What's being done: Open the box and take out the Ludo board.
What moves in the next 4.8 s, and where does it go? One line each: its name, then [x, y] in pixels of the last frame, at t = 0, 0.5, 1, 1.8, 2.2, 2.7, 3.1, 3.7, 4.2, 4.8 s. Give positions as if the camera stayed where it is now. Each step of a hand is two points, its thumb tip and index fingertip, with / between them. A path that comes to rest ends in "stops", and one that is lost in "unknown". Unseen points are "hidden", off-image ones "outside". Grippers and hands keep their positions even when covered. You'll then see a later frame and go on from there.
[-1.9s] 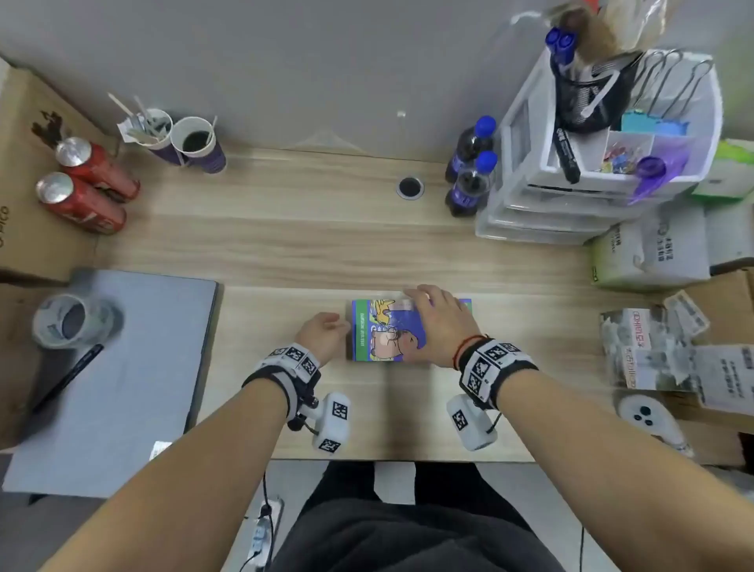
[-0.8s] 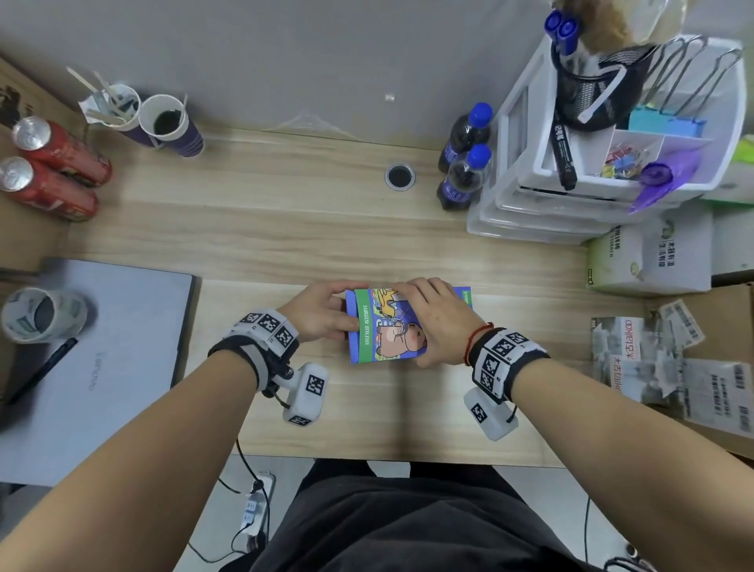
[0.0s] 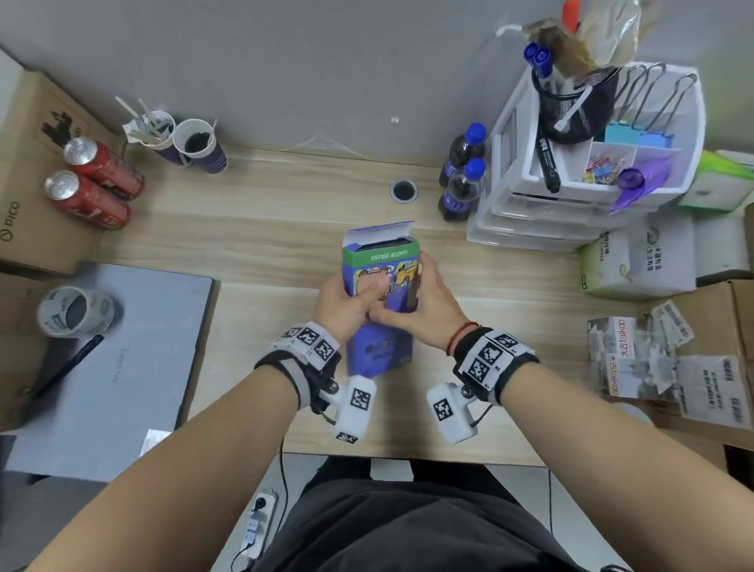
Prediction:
purple cardboard game box: [381, 302] [369, 320] [365, 324] [373, 342] [384, 345] [373, 335] [373, 328] [330, 325] [293, 274] [296, 273]
folding Ludo board: hidden hidden hidden hidden hidden hidden hidden [428, 311] [429, 316] [411, 315]
left hand: [389, 283]/[385, 275] [380, 310]/[375, 290] [380, 318]/[379, 293] [388, 334]/[389, 304] [391, 393]/[373, 296] [364, 376]/[372, 302] [361, 370]/[370, 296] [318, 370]/[329, 295] [313, 301]/[255, 264] [421, 350]/[396, 290]
right hand: [371, 316]/[408, 255] [401, 277]/[399, 270] [406, 299]/[397, 292] [406, 325]/[405, 304] [417, 318]/[419, 306] [422, 325]/[422, 329] [432, 319]/[433, 322] [457, 300]/[456, 303] [464, 306]/[465, 309] [430, 264]/[426, 287]

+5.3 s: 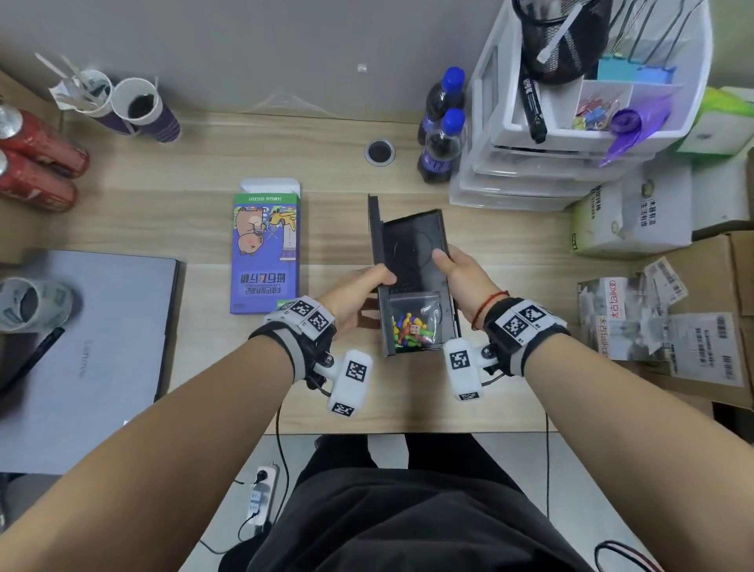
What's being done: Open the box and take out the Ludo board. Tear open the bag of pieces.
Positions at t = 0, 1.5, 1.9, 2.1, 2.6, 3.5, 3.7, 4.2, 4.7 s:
folding Ludo board: [412, 281] [423, 226] [402, 289] [397, 293] [381, 277] [390, 282] stops
small clear plastic bag: [415, 322] hidden hidden hidden hidden [406, 252] [407, 252] [403, 236] [399, 234]
bunch of colored game pieces: [412, 331] [483, 292] hidden hidden hidden [411, 262] [413, 265] [414, 258] hidden
left hand: [398, 277]/[397, 284] [355, 264]/[401, 218] [375, 340]/[413, 297] [375, 349]/[409, 302] [386, 338]/[399, 287] [407, 252]/[407, 249] [402, 245]/[402, 244] [392, 218]/[375, 224] [404, 221]/[401, 228]
right hand: [433, 252]/[425, 246] [517, 204]/[466, 230] [447, 283]/[449, 275] [435, 281]/[441, 265] [462, 262]/[456, 249] [405, 260]/[412, 232] [415, 242]/[419, 248] [411, 233]/[414, 240] [406, 236]/[402, 237]

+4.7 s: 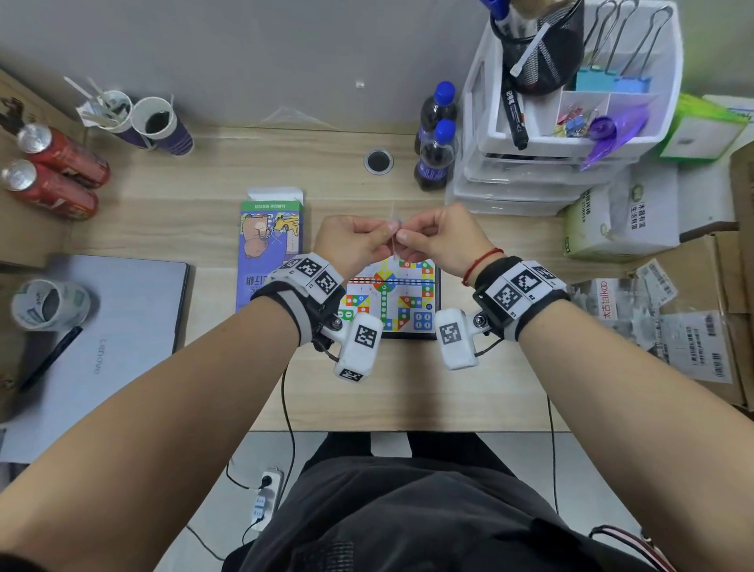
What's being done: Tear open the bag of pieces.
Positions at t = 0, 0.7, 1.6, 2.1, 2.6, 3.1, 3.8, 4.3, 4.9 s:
left hand: [396, 224]/[395, 230] [388, 223]/[392, 228] [394, 227]/[389, 228] [390, 231]/[391, 232] [394, 232]/[390, 232] [398, 223]/[394, 229] [393, 230]/[394, 231] [393, 238]/[392, 245] [392, 245]/[381, 263]
right hand: [398, 238]/[395, 238] [391, 241]/[397, 235] [394, 245]/[395, 232] [393, 251]/[390, 237] [398, 248]/[389, 239] [399, 247]/[391, 242] [398, 245]/[391, 241] [408, 245]/[403, 251] [400, 247]/[407, 236]

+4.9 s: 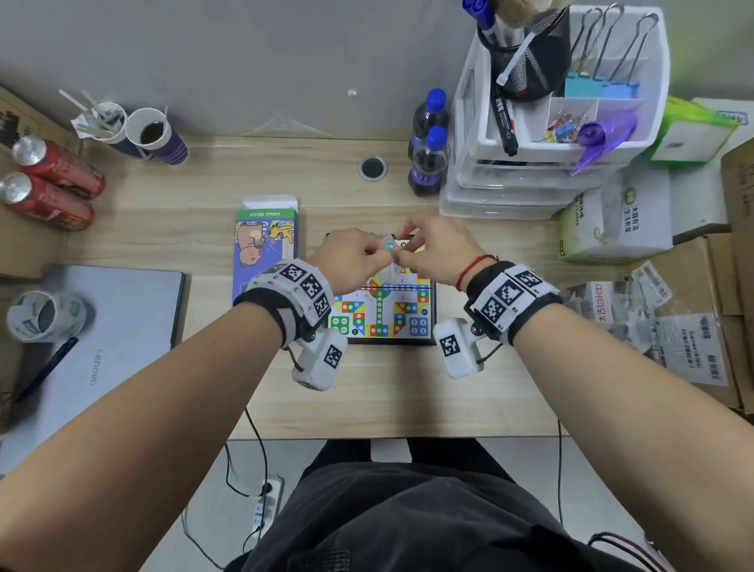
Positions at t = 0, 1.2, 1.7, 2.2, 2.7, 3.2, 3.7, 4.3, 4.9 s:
small clear plastic bag: [391, 245] [397, 246] [394, 254] [374, 264] [375, 260] [380, 264] [370, 262] [360, 272] [361, 271]
bunch of colored game pieces: hidden [393, 255] [389, 263] [368, 276] [370, 271] [375, 273] [386, 274] [395, 280] [392, 282]
yellow game pawn: hidden hidden [410, 247] [430, 248] [413, 251] hidden hidden [412, 252] [412, 252]
left hand: [385, 253]/[374, 270] [387, 244]/[394, 243] [390, 246]/[398, 243] [365, 261]/[370, 260] [366, 257]/[369, 257] [379, 250]/[376, 253] [367, 243]/[369, 251] [352, 252]/[359, 256] [355, 247]/[360, 257]
right hand: [393, 254]/[400, 243] [408, 243]/[409, 234] [399, 256]/[407, 245] [428, 252]/[432, 249] [416, 255]/[414, 251] [392, 231]/[369, 252] [387, 248]/[374, 256] [380, 260]/[378, 266] [381, 260]/[379, 269]

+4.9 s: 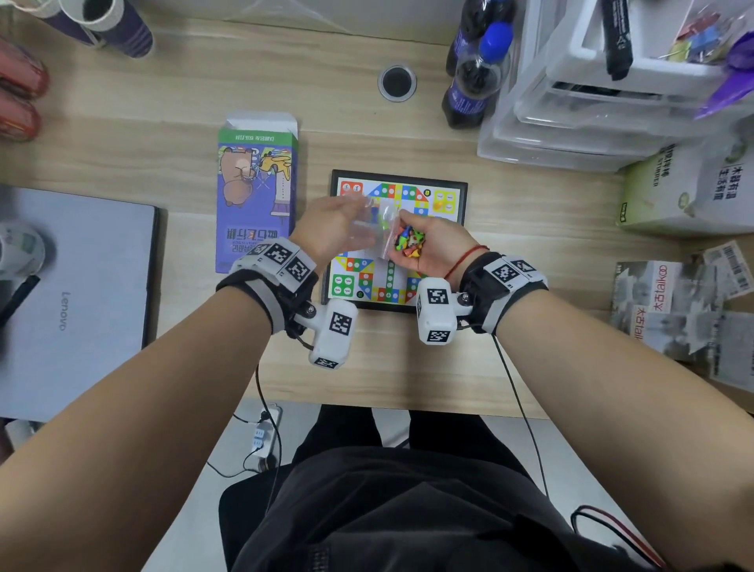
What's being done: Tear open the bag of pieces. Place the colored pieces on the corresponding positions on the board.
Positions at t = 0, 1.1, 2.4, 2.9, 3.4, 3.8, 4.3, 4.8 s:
purple cardboard game box: [256, 196] [234, 186] [228, 183] stops
small clear plastic bag: [373, 228] [302, 225] [296, 219] stops
bunch of colored game pieces: [410, 242] [415, 243] [388, 227] [380, 227] [385, 228] [384, 221] [384, 221] [379, 228]
yellow game pawn: hidden hidden [420, 213] [461, 200] [447, 205] stops
yellow game pawn: hidden hidden hidden hidden hidden hidden [395, 197] [446, 185]
left hand: [367, 195]/[372, 207] [271, 221]/[272, 207] [389, 196]/[413, 204] [379, 198]/[408, 206] [383, 199]/[412, 211] [387, 191]/[413, 201] [385, 187]/[407, 195] [375, 199]/[401, 208]
right hand: [399, 213]/[394, 223] [406, 211]/[401, 234] [413, 221]/[407, 209] [463, 201]/[458, 198] [449, 210]/[444, 202] [402, 217]/[404, 207] [393, 203]/[393, 192] [452, 185]/[446, 182]

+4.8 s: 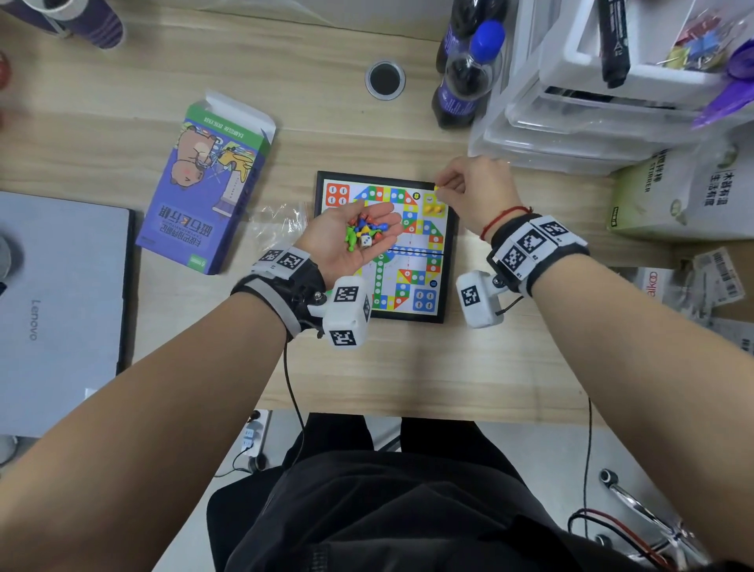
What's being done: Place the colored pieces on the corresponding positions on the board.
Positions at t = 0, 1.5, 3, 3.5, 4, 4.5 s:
yellow game pawn: hidden hidden hidden [462, 201] [457, 190] [445, 198]
left hand: [361, 203]/[389, 213] [367, 198]/[390, 207] [374, 210]/[398, 222] [373, 213]/[396, 227] [372, 210]/[394, 224] [369, 207]/[391, 221]
right hand: [441, 188]/[436, 185] [377, 220]/[378, 211] [464, 202]/[475, 202] [442, 205]/[456, 200] [446, 191]/[447, 177] [447, 201]/[440, 186]

